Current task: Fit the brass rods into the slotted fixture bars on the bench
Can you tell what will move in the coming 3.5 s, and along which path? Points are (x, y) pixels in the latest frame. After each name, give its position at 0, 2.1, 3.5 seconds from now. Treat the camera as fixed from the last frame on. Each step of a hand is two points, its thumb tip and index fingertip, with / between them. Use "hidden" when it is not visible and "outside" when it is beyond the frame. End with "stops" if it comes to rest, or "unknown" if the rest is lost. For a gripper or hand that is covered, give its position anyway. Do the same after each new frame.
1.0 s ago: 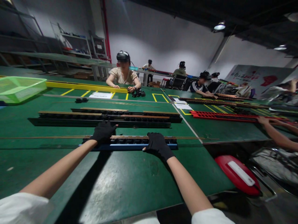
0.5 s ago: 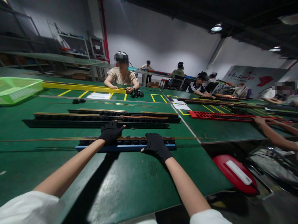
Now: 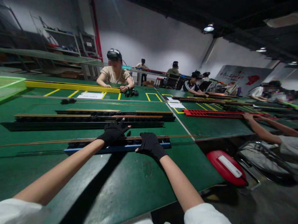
left hand: (125, 136)/(129, 128) (144, 131)/(140, 126) (118, 130)/(125, 124)
right hand: (138, 144)/(140, 137) (139, 145)/(141, 138) (136, 152)/(140, 136)

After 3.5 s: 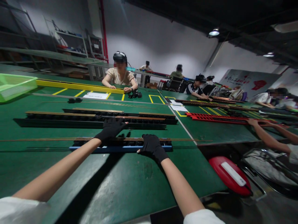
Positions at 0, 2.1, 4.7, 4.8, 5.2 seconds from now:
left hand: (121, 131)/(128, 125) (95, 123)/(98, 121) unknown
right hand: (138, 152)/(142, 138) (137, 152)/(142, 138) (138, 152)/(142, 138) (138, 152)/(142, 138) (140, 144)/(142, 138)

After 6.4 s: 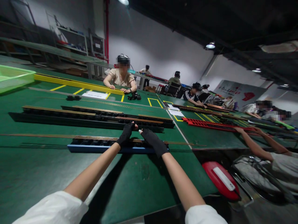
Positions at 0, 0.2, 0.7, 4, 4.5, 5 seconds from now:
left hand: (134, 122)/(136, 127) (129, 120)/(127, 127) (120, 122)/(118, 127) (123, 122)/(122, 124) stops
right hand: (140, 132)/(141, 131) (136, 129)/(138, 127) (131, 135)/(135, 128) (162, 132)/(161, 129) (160, 131)/(161, 131) (155, 134)/(156, 133)

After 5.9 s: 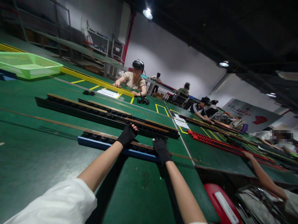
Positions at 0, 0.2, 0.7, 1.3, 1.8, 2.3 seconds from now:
left hand: (133, 123)/(132, 126) (133, 123)/(132, 126) (132, 123)/(131, 126) (129, 123)/(130, 124) (139, 134)/(139, 134) (110, 151)/(118, 134)
right hand: (155, 141)/(156, 141) (152, 136)/(154, 135) (145, 138)/(145, 139) (138, 135)/(141, 133) (135, 140)/(135, 136) (142, 155)/(149, 139)

